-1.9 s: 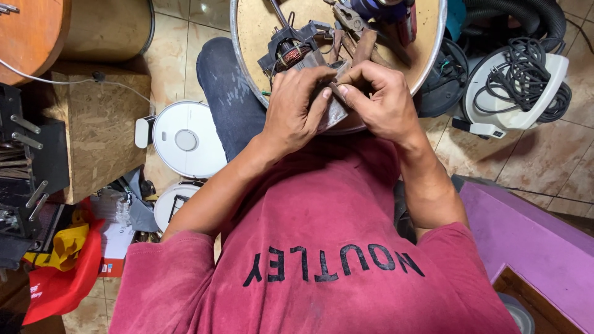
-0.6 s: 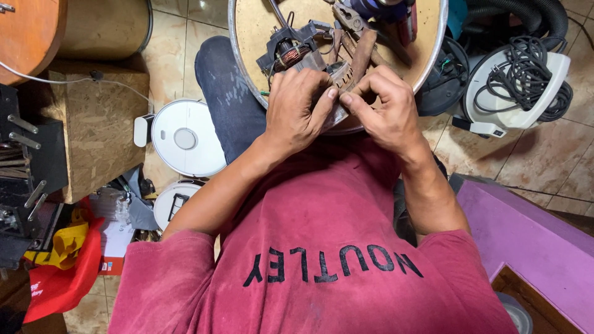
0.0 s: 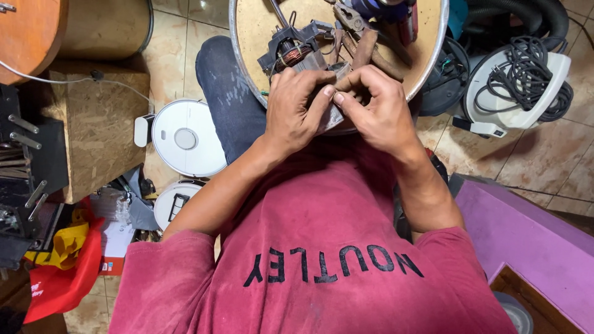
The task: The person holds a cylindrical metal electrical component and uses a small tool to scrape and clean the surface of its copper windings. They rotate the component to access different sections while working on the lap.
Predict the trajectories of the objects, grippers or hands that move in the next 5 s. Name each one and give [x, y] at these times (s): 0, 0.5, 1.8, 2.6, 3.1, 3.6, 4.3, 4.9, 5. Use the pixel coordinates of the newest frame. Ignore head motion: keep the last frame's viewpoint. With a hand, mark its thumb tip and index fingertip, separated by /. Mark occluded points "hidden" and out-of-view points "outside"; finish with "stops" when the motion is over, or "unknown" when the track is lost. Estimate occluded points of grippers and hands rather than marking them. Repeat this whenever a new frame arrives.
small folded piece of sandpaper: [335, 88] [343, 86] [336, 80] [325, 56] [328, 70] [342, 93] [343, 91] [338, 80] [340, 83]
left hand: [332, 89]/[336, 75] [353, 121]/[328, 77] [343, 114]/[325, 76] [349, 127]/[327, 79] [348, 131]/[327, 83] [348, 127]/[326, 82] stops
right hand: [335, 97]/[339, 91] [348, 88]/[348, 86] [341, 88]/[343, 85] [326, 57]/[326, 61] [330, 72]/[327, 75] [347, 97]/[346, 94] [347, 95]/[345, 92] [344, 82]/[342, 80] [345, 86]/[343, 84]

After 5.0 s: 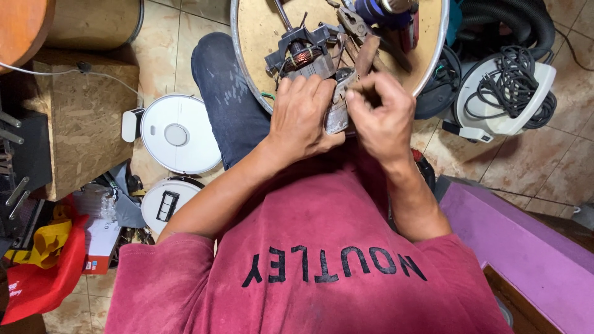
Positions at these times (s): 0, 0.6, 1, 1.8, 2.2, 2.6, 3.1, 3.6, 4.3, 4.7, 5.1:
small folded piece of sandpaper: [347, 88] [342, 77] [340, 72] [341, 83] [340, 66] [340, 73] [336, 85] [339, 95] [340, 96] [337, 77] [336, 81]
left hand: [350, 130]/[334, 87] [342, 126]/[333, 90] [343, 124]/[330, 90] [348, 131]/[330, 89] [353, 138]/[331, 93] [349, 135]/[333, 91] [342, 130]/[332, 83] [341, 113]/[329, 91] [349, 134]/[330, 95] [346, 138]/[330, 99] [351, 135]/[330, 100]
right hand: [352, 91]/[350, 89] [347, 82]/[347, 78] [344, 76]/[346, 80] [343, 80]/[342, 81] [343, 70]/[345, 74] [344, 72]/[342, 72] [338, 89]/[337, 88] [343, 100]/[345, 99] [341, 94]/[339, 95] [340, 85]/[337, 85] [338, 82]/[336, 83]

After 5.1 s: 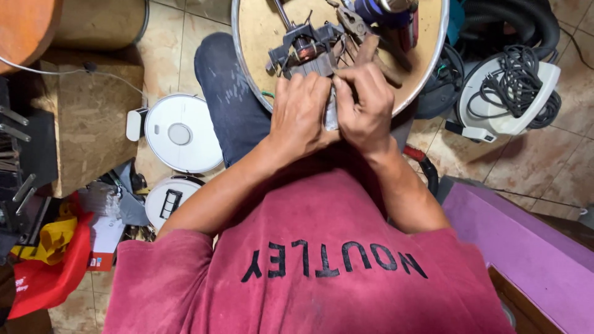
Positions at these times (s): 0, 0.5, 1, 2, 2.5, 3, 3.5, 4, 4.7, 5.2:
electric motor with copper windings and metal fan housing: [314, 73] [320, 72] [315, 72] [316, 74] [321, 71] [317, 73] [318, 70] [317, 70] [322, 71] [327, 77]
small folded piece of sandpaper: [334, 74] [343, 99] [338, 76] [337, 70] [345, 89] [340, 77] [338, 62] [341, 102] [360, 121] [383, 127]
left hand: [350, 129]/[329, 93] [350, 131]/[330, 94] [345, 130]/[330, 94] [342, 134]/[329, 96] [344, 135]/[330, 94] [344, 133]/[329, 95] [341, 134]/[329, 95] [342, 133]/[327, 91] [335, 139]/[332, 79] [338, 139]/[328, 96]
right hand: [336, 75]/[334, 76] [346, 101]/[344, 100] [341, 79]/[339, 79] [342, 74]/[339, 72] [346, 92]/[343, 90] [341, 81]/[337, 83] [340, 63]/[337, 63] [342, 105]/[342, 104] [361, 121]/[360, 118] [386, 108]/[387, 104]

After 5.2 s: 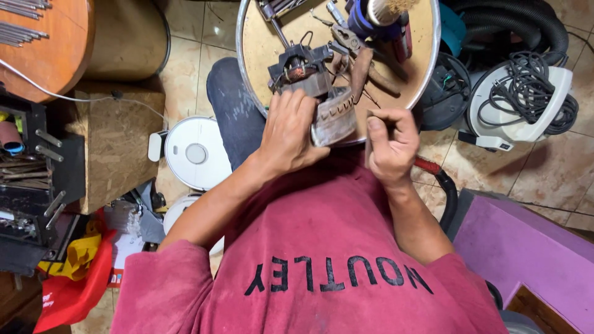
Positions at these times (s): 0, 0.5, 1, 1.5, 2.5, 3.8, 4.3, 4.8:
small folded piece of sandpaper: [369, 135] [378, 146] [340, 115] stops
left hand: [330, 148]/[316, 108] [337, 160]/[315, 122] [333, 144]/[311, 110] [338, 144]/[314, 105] [334, 121]/[334, 104] [334, 117]/[334, 110] stops
right hand: [371, 117]/[371, 112] [392, 127]/[393, 123] [341, 116]/[339, 111] [338, 115]/[333, 109] [342, 120]/[341, 117] stops

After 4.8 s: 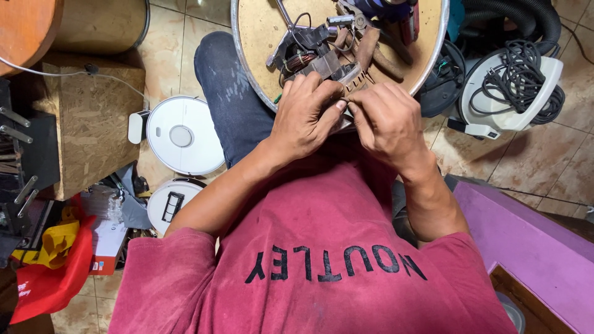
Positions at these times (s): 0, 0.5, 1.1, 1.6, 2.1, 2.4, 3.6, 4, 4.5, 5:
small folded piece of sandpaper: [346, 101] [346, 102] [353, 105] [352, 113] [354, 117] [354, 115] [367, 115] stops
left hand: [345, 103]/[344, 94] [335, 102]/[342, 91] [346, 117]/[353, 99] [348, 112]/[348, 108] [345, 114]/[344, 109] [344, 117]/[346, 111] [350, 117]/[343, 115] [350, 113]/[338, 112] [349, 110]/[338, 110] [349, 111]/[348, 105]
right hand: [350, 101]/[350, 99] [358, 105]/[354, 105] [359, 111]/[356, 114] [354, 106]/[356, 103] [355, 129]/[362, 114] [364, 119]/[366, 118] [388, 118]/[394, 117] [384, 116]/[391, 122] [381, 119]/[390, 114] [385, 114]/[391, 109]

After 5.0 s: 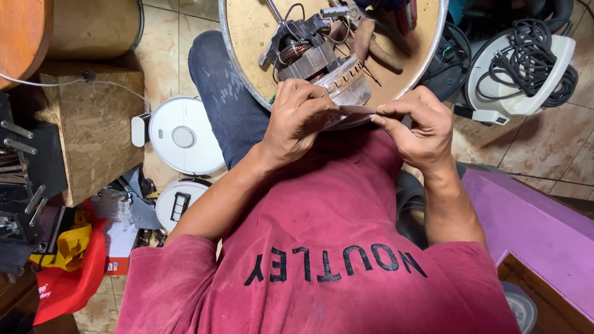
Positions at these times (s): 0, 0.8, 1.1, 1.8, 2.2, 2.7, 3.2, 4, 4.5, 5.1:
small folded piece of sandpaper: [354, 113] [352, 114] [341, 114] [342, 120] [338, 116] [342, 114] [341, 115] [336, 95] [330, 88] [324, 73]
left hand: [336, 114]/[335, 107] [339, 113]/[336, 102] [339, 114]/[335, 104] [340, 121]/[337, 112] [340, 129]/[339, 102] [337, 117]/[339, 104] [340, 120]/[338, 112] [350, 134]/[331, 80] [347, 134]/[329, 85] [343, 133]/[327, 86]
right hand: [376, 114]/[381, 108] [368, 115]/[373, 106] [345, 115]/[348, 109] [345, 124]/[351, 119] [355, 121]/[353, 118] [349, 114]/[346, 111] [346, 116]/[345, 112] [341, 98]/[340, 94] [335, 90]/[331, 88] [327, 75]/[328, 73]

